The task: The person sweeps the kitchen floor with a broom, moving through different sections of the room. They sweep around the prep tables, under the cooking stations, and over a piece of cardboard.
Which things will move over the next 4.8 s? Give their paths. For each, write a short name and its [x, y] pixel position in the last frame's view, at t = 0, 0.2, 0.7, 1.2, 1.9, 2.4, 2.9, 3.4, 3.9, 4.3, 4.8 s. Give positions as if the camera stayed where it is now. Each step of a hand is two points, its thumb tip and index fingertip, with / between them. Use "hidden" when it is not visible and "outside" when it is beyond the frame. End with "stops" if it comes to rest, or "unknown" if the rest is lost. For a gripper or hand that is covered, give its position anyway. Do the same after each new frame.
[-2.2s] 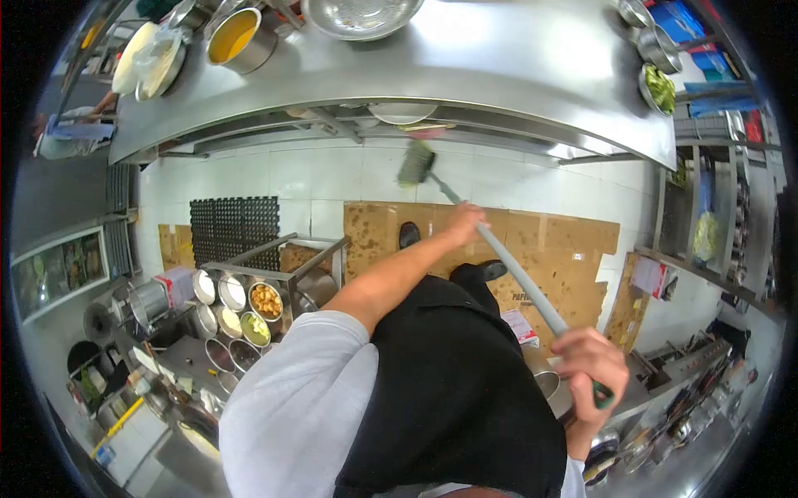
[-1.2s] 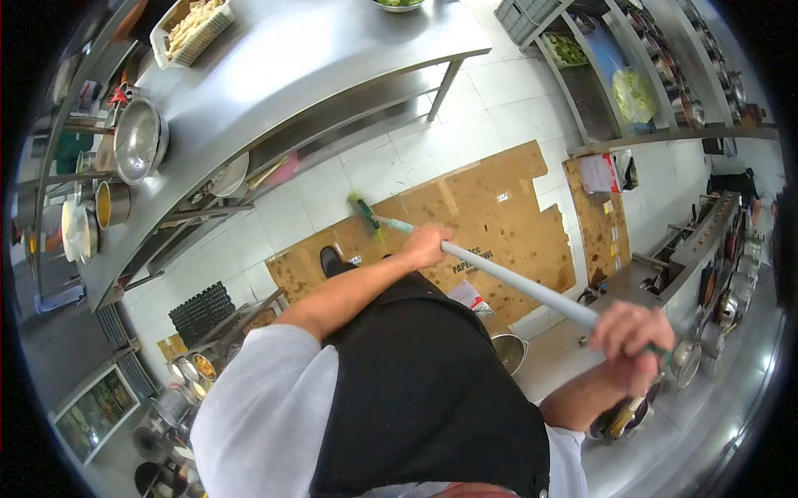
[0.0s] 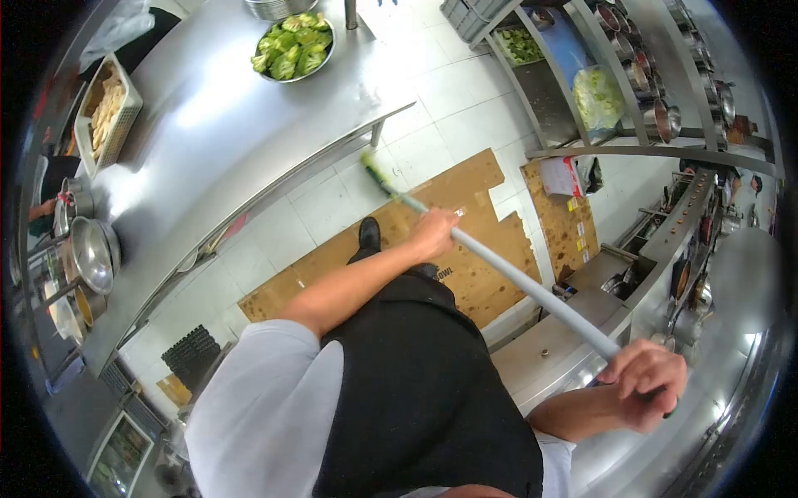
green broom with gray handle: [474, 245] [482, 240] [566, 222] [595, 194] [591, 139] [577, 116] [622, 133] [578, 88] [599, 53] outside outside
left hand: [463, 232]/[453, 232] [464, 236]/[456, 234] [531, 224]/[520, 223] [547, 183]/[534, 186] [551, 138]/[543, 139] [531, 134]/[524, 132] [585, 157]/[584, 153] [531, 93]/[524, 91] [563, 67]/[560, 67] [509, 4]/[502, 4] outside
right hand: [672, 402]/[637, 388] [660, 350]/[637, 340] [731, 331]/[713, 313] [737, 263]/[718, 253] [734, 224]/[715, 223] [702, 128]/[685, 144] [757, 201]/[740, 212] [676, 129]/[667, 141] [669, 55]/[672, 66] outside unknown

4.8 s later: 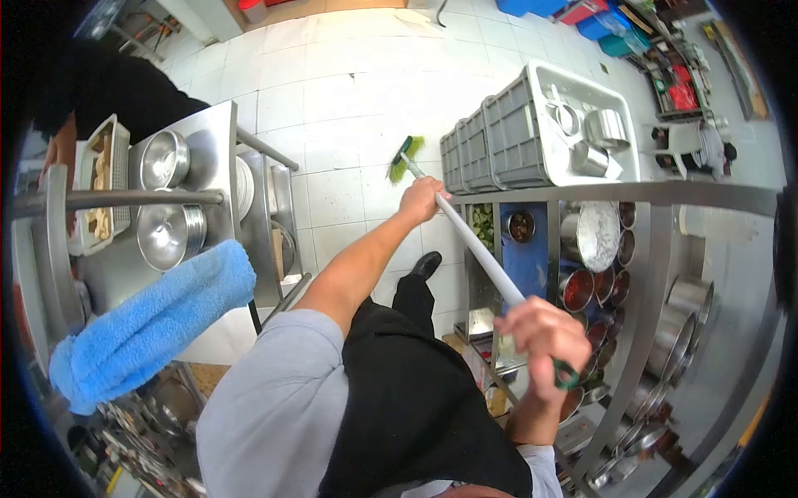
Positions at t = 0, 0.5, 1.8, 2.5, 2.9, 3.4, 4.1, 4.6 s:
green broom with gray handle: [458, 222] [424, 280] [364, 126] [385, 97] [460, 104] [432, 210] [310, 494] [255, 490]
left hand: [449, 197]/[438, 197] [404, 282]/[396, 285] [389, 140]/[382, 150] [390, 113]/[384, 122] [452, 124]/[444, 127] [431, 208]/[420, 210] [318, 418]/[317, 418] [262, 435]/[268, 438]
right hand: [538, 367]/[530, 354] [550, 213]/[548, 242] [570, 57]/[559, 89] [550, 60]/[553, 85] [608, 67]/[595, 82] [691, 234]/[594, 182] outside outside

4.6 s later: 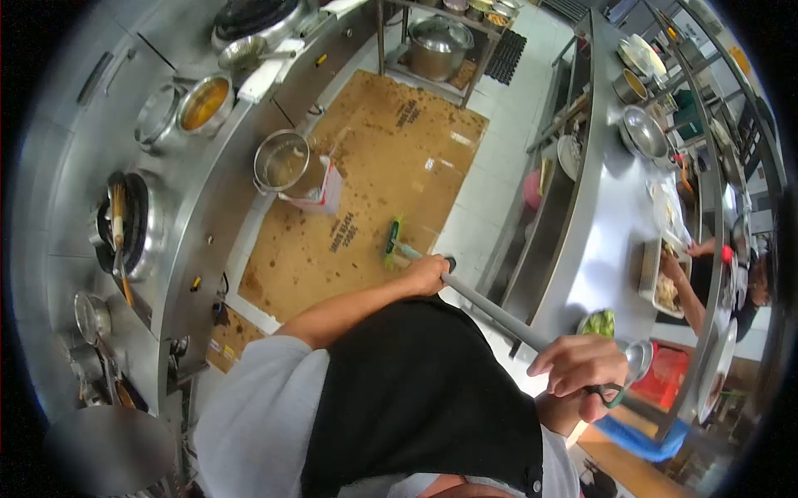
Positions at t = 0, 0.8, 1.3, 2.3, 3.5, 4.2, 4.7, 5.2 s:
green broom with gray handle: [460, 288] [403, 98] [363, 56] [438, 11] [462, 70] [456, 154] [398, 147] [415, 182]
left hand: [453, 281]/[440, 276] [413, 139]/[408, 141] [369, 86]/[365, 88] [450, 50]/[442, 53] [459, 127]/[458, 124] [448, 187]/[455, 189] [395, 160]/[391, 153] [414, 236]/[410, 227]
right hand: [592, 422]/[559, 394] [413, 27]/[433, 39] [369, 12]/[375, 13] outside outside/[468, 6] [442, 92]/[446, 108] [398, 147]/[397, 165] [342, 105]/[342, 169]

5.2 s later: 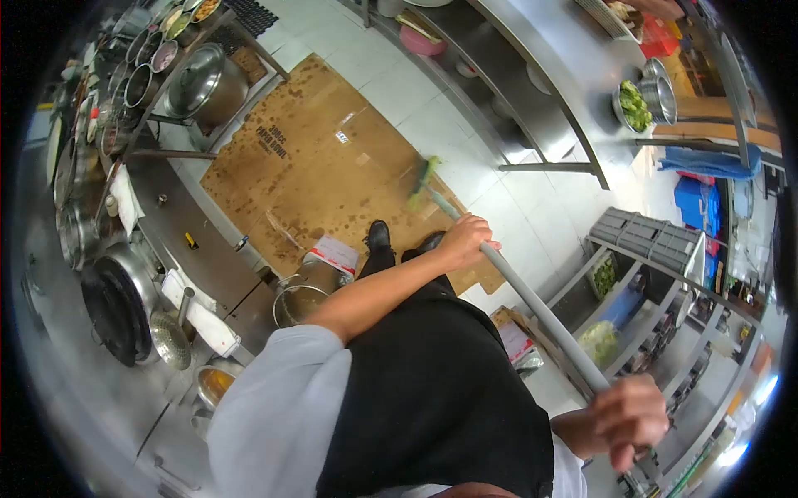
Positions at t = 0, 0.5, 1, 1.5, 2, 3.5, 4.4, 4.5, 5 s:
green broom with gray handle: [499, 263] [492, 270] [470, 236] [225, 155] [235, 51] outside [496, 209] [505, 229] [516, 174]
left hand: [500, 248]/[485, 244] [468, 253]/[459, 252] [453, 213]/[438, 219] [227, 161]/[230, 162] [269, 64]/[267, 75] outside [449, 223]/[445, 214] [460, 232]/[455, 224] [466, 193]/[454, 177]
right hand: [619, 469]/[605, 436] [588, 391]/[587, 389] [668, 381]/[653, 359] [216, 123]/[225, 131] outside/[210, 3] unknown

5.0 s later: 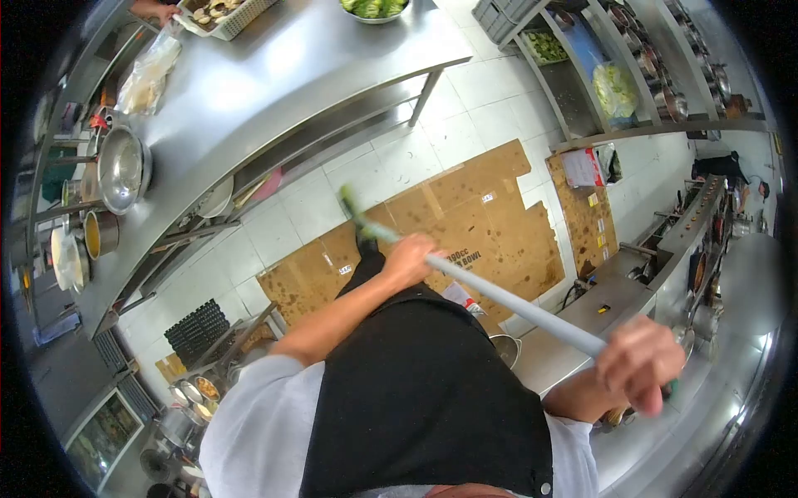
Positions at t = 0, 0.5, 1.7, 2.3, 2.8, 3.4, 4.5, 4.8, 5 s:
green broom with gray handle: [453, 270] [352, 217] [592, 137] [591, 137] [586, 125] [587, 94] [597, 23] [568, 7] [594, 7]
left hand: [445, 255]/[427, 258] [358, 206]/[352, 208] [551, 139]/[542, 141] [554, 148]/[541, 155] [543, 126]/[536, 130] [550, 115]/[547, 115] [563, 50]/[555, 53] [521, 21]/[514, 25] [563, 31]/[555, 33]
right hand: [646, 400]/[630, 383] [380, 273]/[397, 282] [693, 196]/[694, 188] [730, 165]/[705, 170] [697, 168]/[685, 174] [683, 85]/[678, 106] [694, 19]/[681, 26] outside/[641, 7] [687, 10]/[680, 19]

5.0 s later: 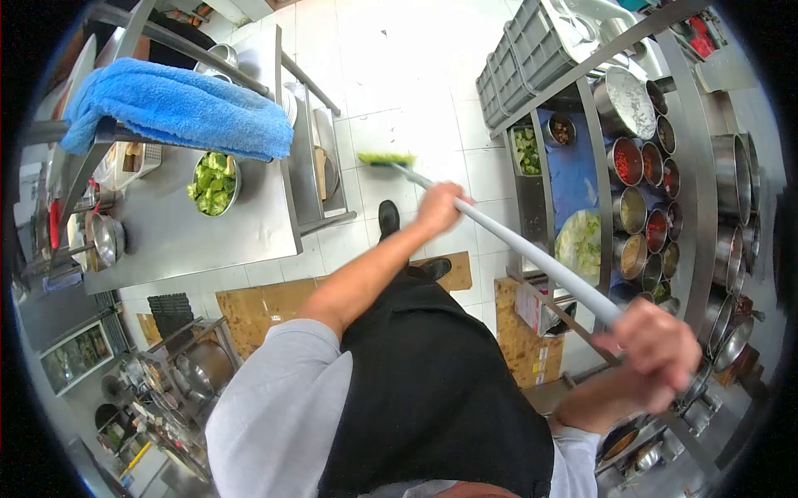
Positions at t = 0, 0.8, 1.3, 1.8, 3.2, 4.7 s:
green broom with gray handle: [478, 217] [421, 104] [509, 291] [472, 298] [490, 196] [553, 472]
left hand: [473, 202]/[458, 203] [430, 114]/[417, 119] [487, 303]/[494, 301] [460, 249]/[451, 242] [467, 165]/[460, 159] [526, 439]/[528, 437]
right hand: [677, 385]/[639, 370] [514, 116]/[512, 146] [603, 461]/[591, 438] [482, 426]/[479, 426] [535, 313]/[532, 325] outside

